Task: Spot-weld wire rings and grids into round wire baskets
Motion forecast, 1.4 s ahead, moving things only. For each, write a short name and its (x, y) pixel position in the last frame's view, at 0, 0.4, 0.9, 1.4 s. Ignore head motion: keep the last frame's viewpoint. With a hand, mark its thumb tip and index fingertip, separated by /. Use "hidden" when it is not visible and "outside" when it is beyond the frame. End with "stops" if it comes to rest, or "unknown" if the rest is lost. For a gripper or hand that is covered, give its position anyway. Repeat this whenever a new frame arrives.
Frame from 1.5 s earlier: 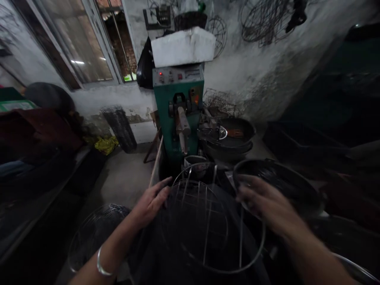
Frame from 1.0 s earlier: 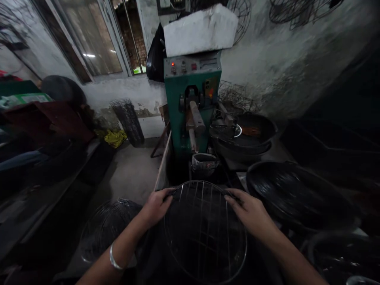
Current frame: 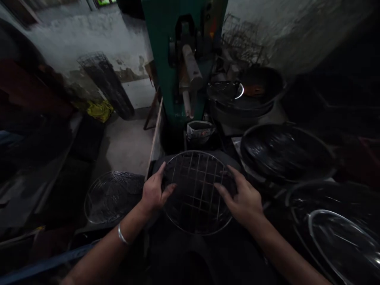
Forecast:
left hand: (172, 183)/(164, 163) (176, 185)/(166, 165) (197, 166)/(198, 145) (200, 161)/(201, 153)
right hand: (218, 182)/(227, 165) (220, 190)/(228, 173) (221, 191)/(225, 172) (241, 154)/(233, 150)

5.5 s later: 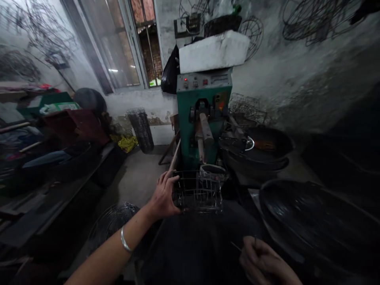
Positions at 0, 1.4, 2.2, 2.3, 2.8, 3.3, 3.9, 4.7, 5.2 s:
round wire grid basket: (197, 192) (191, 189) (201, 186) (202, 180) (206, 177) (207, 173) (210, 177) (210, 176) (209, 170)
short wire rods: (243, 249) (238, 197) (214, 198) (212, 190) hidden hidden hidden hidden hidden
left hand: (186, 206)/(180, 176) (176, 202)/(173, 176) (187, 202)/(186, 172) (188, 196)/(187, 167) (194, 190)/(192, 166) (198, 187)/(194, 164) (201, 193)/(197, 169) (202, 192)/(198, 169) (204, 186)/(198, 164)
right hand: (256, 257)/(255, 263) (239, 198)/(238, 199) (227, 201)/(216, 197) (223, 194)/(213, 190) (207, 197)/(207, 186) (206, 186)/(204, 183) (211, 190)/(206, 187) (211, 187)/(205, 184) unknown

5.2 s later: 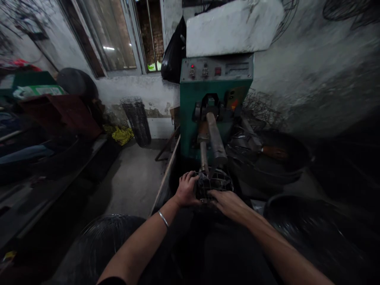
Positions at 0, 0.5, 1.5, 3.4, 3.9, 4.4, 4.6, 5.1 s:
round wire grid basket: (212, 185) (211, 183) (207, 179) hidden hidden (201, 180) (193, 182) (200, 193)
left hand: (204, 204)/(199, 176) (203, 195)/(198, 172) (201, 186)/(193, 166) unknown

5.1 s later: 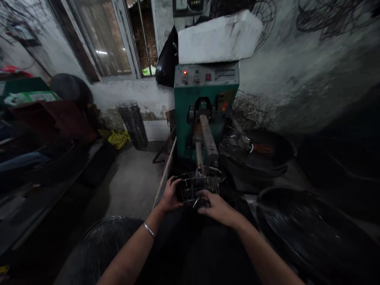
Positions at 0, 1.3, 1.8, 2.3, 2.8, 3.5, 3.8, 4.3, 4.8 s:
round wire grid basket: (197, 190) (199, 191) (199, 190) (201, 192) (201, 191) (203, 186) stops
left hand: (186, 203)/(181, 180) (189, 200)/(186, 190) (190, 203)/(187, 195) (189, 203)/(187, 197) (189, 202)/(187, 195) (195, 200)/(188, 191) (196, 200)/(189, 191) (196, 195)/(189, 188) (194, 190)/(188, 185)
right hand: (199, 212)/(195, 196) (203, 190)/(205, 189) (205, 191)/(207, 189) (207, 203)/(204, 199) (208, 204)/(202, 198) (210, 197)/(202, 192) (210, 197)/(204, 193) (210, 194)/(205, 188) (224, 202)/(219, 198)

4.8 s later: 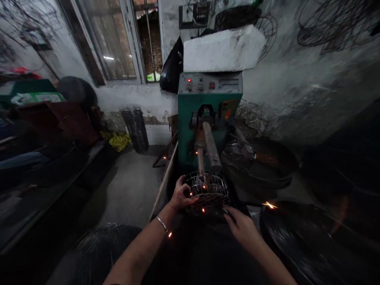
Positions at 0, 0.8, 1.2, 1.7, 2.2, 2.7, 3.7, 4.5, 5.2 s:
round wire grid basket: (205, 192) (206, 184) (205, 185) (200, 187) (205, 201) (207, 200) (209, 194) (208, 190) (204, 185)
left hand: (195, 198)/(189, 193) (195, 189)/(189, 184) (192, 194)/(182, 174) (189, 200)/(179, 178) (194, 216)/(191, 195) (195, 215)/(192, 191) (199, 208)/(196, 186) (200, 199)/(195, 179) (194, 195)/(183, 167)
right hand: (227, 214)/(221, 209) (231, 221)/(234, 226) (241, 235)/(242, 233) (239, 226)/(225, 222) (205, 218)/(202, 214) (210, 213)/(202, 207) (212, 207)/(204, 200) (221, 206)/(216, 203) (224, 215)/(218, 208)

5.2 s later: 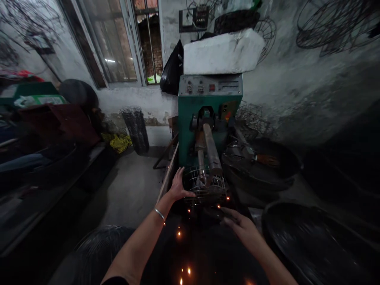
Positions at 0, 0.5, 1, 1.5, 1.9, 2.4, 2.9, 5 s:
round wire grid basket: (205, 186) (201, 186) (209, 200) (210, 199) (211, 195) (211, 192) (209, 191) (210, 202)
left hand: (195, 197)/(184, 168) (188, 200)/(180, 176) (196, 218)/(193, 189) (196, 216)/(194, 188) (199, 213)/(197, 185) (201, 206)/(196, 181) (199, 197)/(194, 174) (196, 217)/(196, 189)
right hand: (225, 217)/(219, 209) (216, 220)/(214, 215) (208, 215)/(205, 210) (211, 213)/(205, 207) (212, 207)/(207, 201) (215, 208)/(207, 199) (223, 220)/(214, 213) (223, 226)/(218, 220)

